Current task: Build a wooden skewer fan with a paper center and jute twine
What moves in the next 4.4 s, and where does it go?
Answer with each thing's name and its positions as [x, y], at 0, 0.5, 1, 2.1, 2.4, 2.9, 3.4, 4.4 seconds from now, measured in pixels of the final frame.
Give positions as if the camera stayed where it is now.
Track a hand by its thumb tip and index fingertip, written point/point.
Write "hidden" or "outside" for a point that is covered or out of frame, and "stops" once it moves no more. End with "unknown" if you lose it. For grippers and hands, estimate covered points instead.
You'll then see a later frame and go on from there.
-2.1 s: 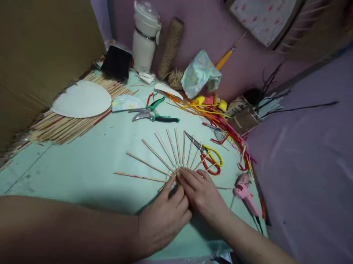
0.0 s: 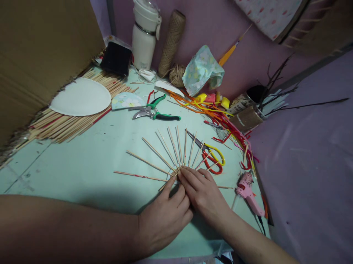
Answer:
wooden skewer fan frame: [176, 162] [176, 162] [176, 162] [200, 170] [184, 166] [182, 165] [180, 162] [181, 165]
left hand: [188, 214]/[188, 203] [188, 215]/[188, 202] [186, 215]/[188, 203] [223, 192]/[215, 202] [186, 160]/[178, 170] [180, 156]/[171, 166] [178, 155]/[169, 163] [181, 158]/[174, 169]
right hand: [184, 184]/[176, 175] [183, 184]/[176, 175] [183, 183]/[176, 175] [176, 177]/[175, 178] [178, 177]/[176, 175] [177, 177]/[177, 175] [174, 174]/[175, 174] [176, 175]/[177, 176]

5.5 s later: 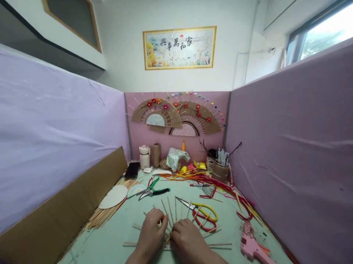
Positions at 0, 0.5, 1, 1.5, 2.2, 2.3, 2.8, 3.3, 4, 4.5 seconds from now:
wooden skewer fan frame: [171, 223] [171, 222] [168, 225] [171, 231] [173, 229] [180, 228] [180, 228] [180, 228] [176, 209] [167, 190]
left hand: [167, 214]/[164, 226] [167, 218]/[163, 228] [161, 247]/[158, 251] [160, 250]/[158, 255] [163, 249]/[165, 249] [163, 247]/[164, 238] outside/[169, 253] [163, 255]/[170, 243] [170, 213]/[167, 215] [163, 197]/[158, 197]
right hand: [171, 239]/[173, 241] [172, 239]/[174, 240] [172, 240]/[175, 242] [173, 238]/[175, 241] [179, 227]/[176, 229] [191, 214]/[186, 213] [208, 203]/[207, 195] [198, 211]/[194, 210] [204, 200]/[198, 193] [196, 210]/[191, 213]

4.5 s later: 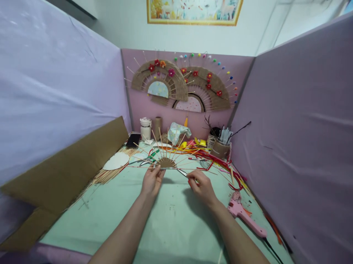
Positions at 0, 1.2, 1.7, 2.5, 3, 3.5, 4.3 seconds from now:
wooden skewer fan frame: [165, 159] [155, 156] [145, 159] [156, 201] [156, 201] [156, 201] [157, 198]
left hand: [161, 165]/[156, 164] [152, 165]/[147, 164] [144, 164]/[138, 165] [141, 211]/[145, 204] outside/[222, 248] [185, 257]/[191, 240] [171, 218]/[179, 215]
right hand: [191, 177]/[186, 179] [220, 160]/[223, 170] unknown

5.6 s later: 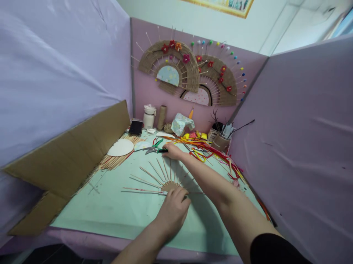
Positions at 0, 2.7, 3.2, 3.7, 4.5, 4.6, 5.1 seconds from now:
wooden skewer fan frame: [169, 183] [182, 176] stops
green-handled pruning shears: [157, 149] [173, 141] stops
cardboard semicircle with pastel patterned covering: [142, 147] [142, 147] [149, 140] [165, 142] [190, 192] [191, 192] [184, 183]

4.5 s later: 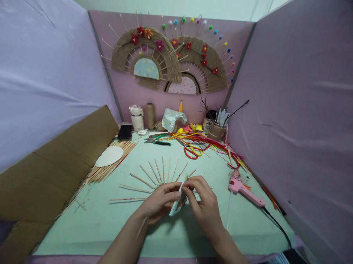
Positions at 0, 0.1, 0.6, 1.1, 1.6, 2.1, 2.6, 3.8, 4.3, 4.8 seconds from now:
cardboard semicircle with pastel patterned covering: [179, 197] [180, 197] [172, 187] [168, 183] [173, 202] [181, 202] [176, 199] [144, 172] [160, 179] [175, 191]
pink hot glue gun: [243, 190] [243, 190] [243, 190] [243, 190] [243, 190] [243, 190] [243, 190] [255, 183] [216, 200] [211, 212]
left hand: [182, 194]/[188, 185] [183, 194]/[188, 185] [174, 183]/[178, 175] [167, 178]/[176, 172] [171, 211]/[181, 177] [177, 213]/[186, 186] [177, 206]/[184, 183] [137, 177]/[144, 157] [156, 185]/[161, 165] [172, 206]/[176, 181]
right hand: [186, 187]/[182, 191] [186, 187]/[184, 192] [266, 184]/[280, 187] [331, 206]/[348, 192] [222, 212]/[219, 212] [215, 201]/[215, 209] [300, 215]/[298, 206] [253, 186]/[241, 180] [222, 201]/[203, 198] [216, 218]/[196, 217]

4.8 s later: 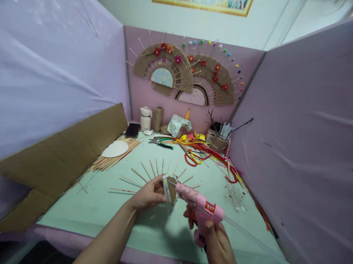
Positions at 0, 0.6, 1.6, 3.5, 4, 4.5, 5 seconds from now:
pink hot glue gun: [202, 208] [204, 206] [206, 201] stops
left hand: [168, 201]/[174, 180] [168, 206]/[175, 182] [166, 203]/[175, 182] [164, 200]/[173, 179] [165, 196]/[172, 176] stops
right hand: [206, 217]/[188, 216] [207, 214]/[191, 223] [209, 208]/[196, 220] [208, 209]/[196, 221] [206, 211]/[193, 206] [206, 210]/[194, 212] [209, 211]/[198, 221]

